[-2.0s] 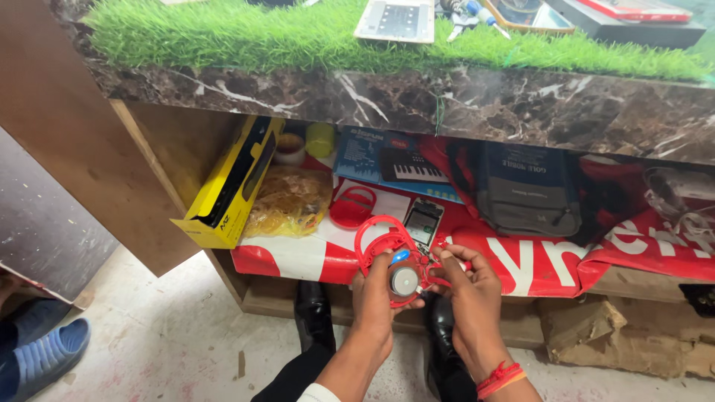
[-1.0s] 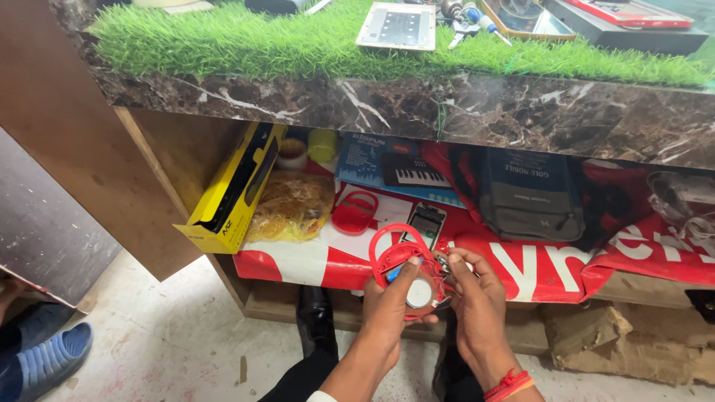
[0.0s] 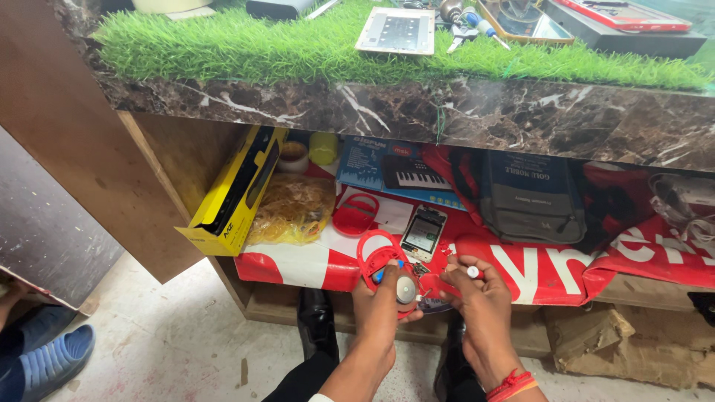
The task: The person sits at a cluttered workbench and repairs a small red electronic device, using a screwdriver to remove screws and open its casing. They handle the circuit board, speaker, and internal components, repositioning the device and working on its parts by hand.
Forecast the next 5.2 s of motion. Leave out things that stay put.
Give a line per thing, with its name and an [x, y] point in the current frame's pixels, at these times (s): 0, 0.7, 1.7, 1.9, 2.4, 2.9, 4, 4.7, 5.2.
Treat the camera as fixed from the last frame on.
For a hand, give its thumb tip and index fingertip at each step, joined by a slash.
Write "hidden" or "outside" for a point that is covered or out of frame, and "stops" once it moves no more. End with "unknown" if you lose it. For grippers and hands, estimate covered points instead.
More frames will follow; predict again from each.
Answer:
red speaker casing with driver and blue battery: [389, 276] [404, 276] [426, 293] [427, 299] [416, 280] [434, 278] [701, 315] [683, 320] outside
small green circuit board: [438, 286] [440, 268] hidden hidden hidden [499, 279] outside outside outside
red and white screwdriver: [465, 265] [468, 264] [487, 274] [491, 279] [481, 260] [531, 259] outside outside outside
left hand: [393, 261]/[405, 271] [389, 266]/[420, 271] [406, 284]/[443, 284] [401, 288]/[446, 290] [394, 271]/[438, 276] [396, 262]/[464, 273] [653, 297]/[699, 298] [603, 290]/[688, 297] [614, 280]/outside
right hand: [455, 268]/[461, 257] [455, 270]/[460, 255] [461, 285]/[474, 257] [462, 289]/[475, 261] [462, 268]/[470, 248] [540, 251]/[527, 254] outside outside outside

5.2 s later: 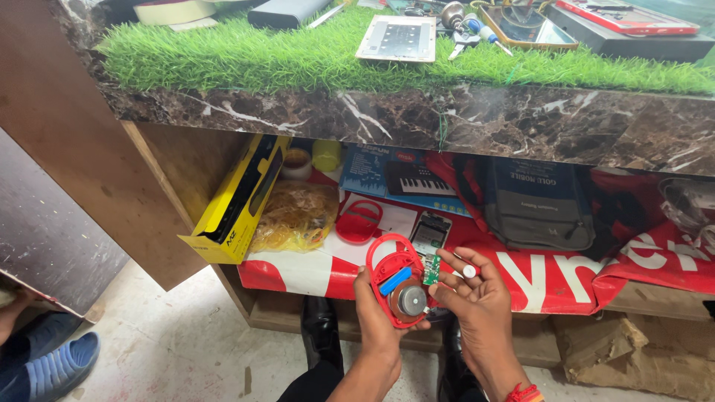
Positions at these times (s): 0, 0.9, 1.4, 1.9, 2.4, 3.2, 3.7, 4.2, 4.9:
red speaker casing with driver and blue battery: [399, 283] [399, 283] [402, 286] [422, 287] [422, 291] [413, 292] [410, 293] stops
small green circuit board: [431, 269] [435, 266] [443, 268] [454, 272] [456, 275] [446, 276] [443, 278] stops
red and white screwdriver: [470, 270] [479, 267] [489, 269] [490, 273] [494, 274] [484, 276] [481, 277] [475, 276] [474, 275]
left hand: [358, 270]/[408, 272] [350, 267]/[408, 269] [346, 266]/[413, 272] [377, 269]/[433, 277] [381, 270]/[434, 282] [369, 271]/[426, 281] [368, 273]/[423, 283] [364, 270]/[418, 280] [364, 269]/[417, 278]
right hand: [436, 289]/[458, 250] [441, 289]/[465, 244] [449, 293]/[471, 241] [462, 289]/[475, 253] [464, 291]/[477, 257] [454, 292]/[467, 257] [450, 295]/[465, 259] [447, 291]/[459, 257] [445, 289]/[458, 256]

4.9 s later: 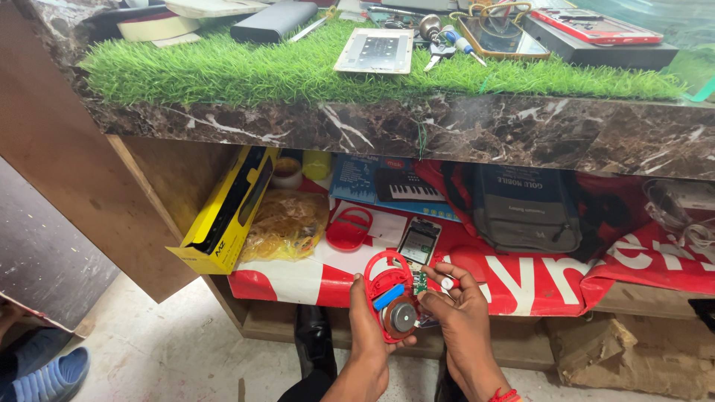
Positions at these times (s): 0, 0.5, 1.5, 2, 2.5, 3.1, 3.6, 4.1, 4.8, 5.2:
right hand: [425, 294]/[438, 265] [428, 298]/[441, 269] [426, 293]/[436, 268] [425, 294]/[435, 269] [425, 296]/[431, 273] stops

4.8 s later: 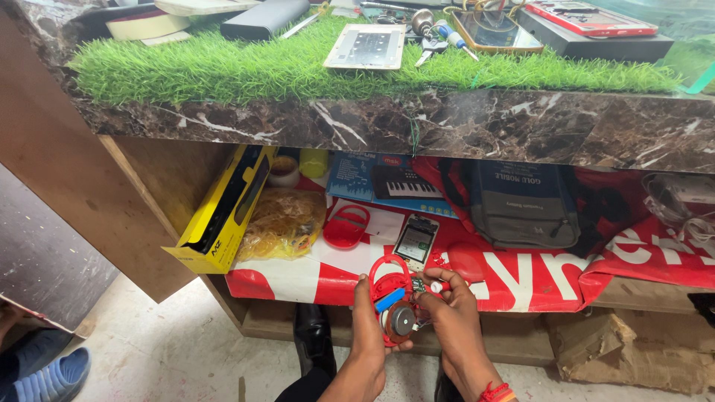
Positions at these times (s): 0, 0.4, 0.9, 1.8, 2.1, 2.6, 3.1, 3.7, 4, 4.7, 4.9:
red speaker casing with driver and blue battery: [392, 300] [392, 300] [392, 301] [393, 298] [393, 298] [396, 297] [389, 295] [388, 287] [394, 289] [397, 284] [399, 284]
small green circuit board: [419, 287] [418, 287] [418, 287] [418, 284] [417, 284] [420, 283] [419, 285] [413, 279] [427, 273] [411, 276] [413, 275]
red and white screwdriver: [440, 286] [440, 287] [441, 287] [439, 285] [439, 286] [439, 283] [445, 279] [449, 277] [462, 275] [449, 282] [452, 281]
left hand: [361, 279]/[403, 293] [362, 279]/[404, 295] [362, 279]/[403, 295] [362, 278]/[402, 292] [362, 277]/[402, 292] [366, 277]/[402, 288] [357, 274]/[406, 285] [354, 272]/[400, 279] [356, 274]/[399, 277] [366, 274]/[406, 268] [370, 276]/[408, 267]
right hand: [419, 295]/[426, 272] [418, 296]/[425, 273] [418, 296]/[426, 274] [418, 294]/[425, 273] [418, 294]/[424, 274] [417, 288]/[423, 271] [427, 294]/[431, 266] [419, 299]/[434, 259] [431, 291]/[449, 256] [412, 296]/[434, 263] [415, 295]/[436, 261]

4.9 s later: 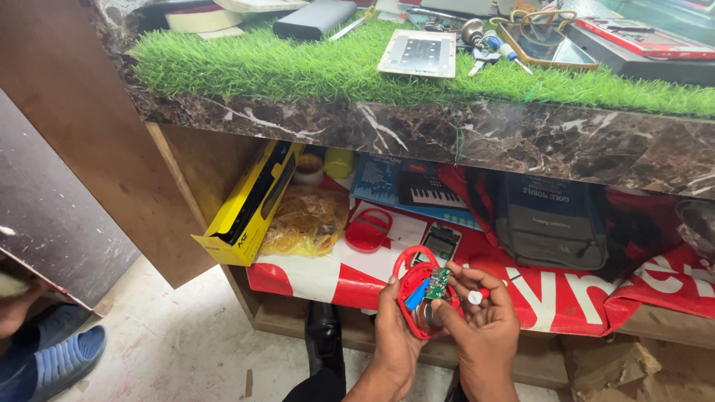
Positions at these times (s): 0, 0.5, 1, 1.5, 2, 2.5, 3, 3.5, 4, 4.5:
red speaker casing with driver and blue battery: [420, 293] [421, 293] [418, 291] [413, 294] [400, 285] stops
small green circuit board: [437, 284] [435, 284] [433, 284] [440, 273] [425, 257] [429, 260] [436, 265] [429, 262] [431, 267] hidden
left hand: [388, 281]/[430, 274] [390, 281]/[432, 273] [387, 280]/[433, 272] [373, 279]/[425, 270] [358, 278]/[411, 268] [363, 277]/[415, 269] [365, 276]/[419, 266] [361, 277]/[410, 266] stops
right hand: [437, 307]/[463, 271] [432, 309]/[460, 271] [429, 311]/[457, 274] [442, 304]/[465, 264] [415, 315]/[448, 277] [418, 313]/[446, 277] [410, 316]/[455, 271] [409, 316]/[451, 270] [407, 313]/[449, 271] [426, 303]/[450, 274]

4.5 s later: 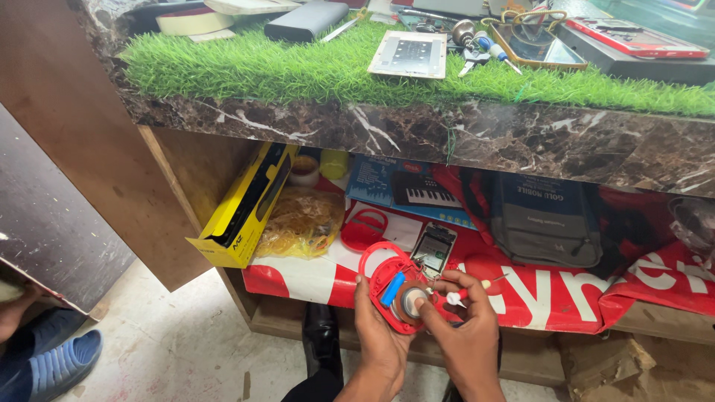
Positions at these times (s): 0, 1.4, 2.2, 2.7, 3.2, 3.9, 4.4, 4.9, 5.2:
red speaker casing with driver and blue battery: [395, 288] [432, 300] [432, 299] [430, 308] [421, 302] [411, 297] stops
small green circuit board: hidden [468, 274] [460, 277] [457, 279] [453, 280] [431, 288] [425, 289] [430, 284] [444, 276]
red and white screwdriver: [477, 287] [504, 286] [491, 287] [486, 290] [484, 291] [482, 282] [480, 281] [467, 288] [471, 288]
left hand: [355, 279]/[403, 268] [449, 318]/[449, 285] [399, 286]/[445, 281] [385, 280]/[447, 283] [380, 276]/[443, 277] [375, 275]/[431, 270] [375, 275]/[428, 270] [370, 276]/[425, 269] [360, 278]/[422, 271]
right hand: [421, 303]/[444, 274] [459, 290]/[489, 262] [474, 286]/[465, 270] [470, 284]/[459, 270] [457, 290]/[460, 273] [423, 309]/[438, 282] [415, 314]/[434, 278] [423, 309]/[441, 267] [444, 295]/[455, 263]

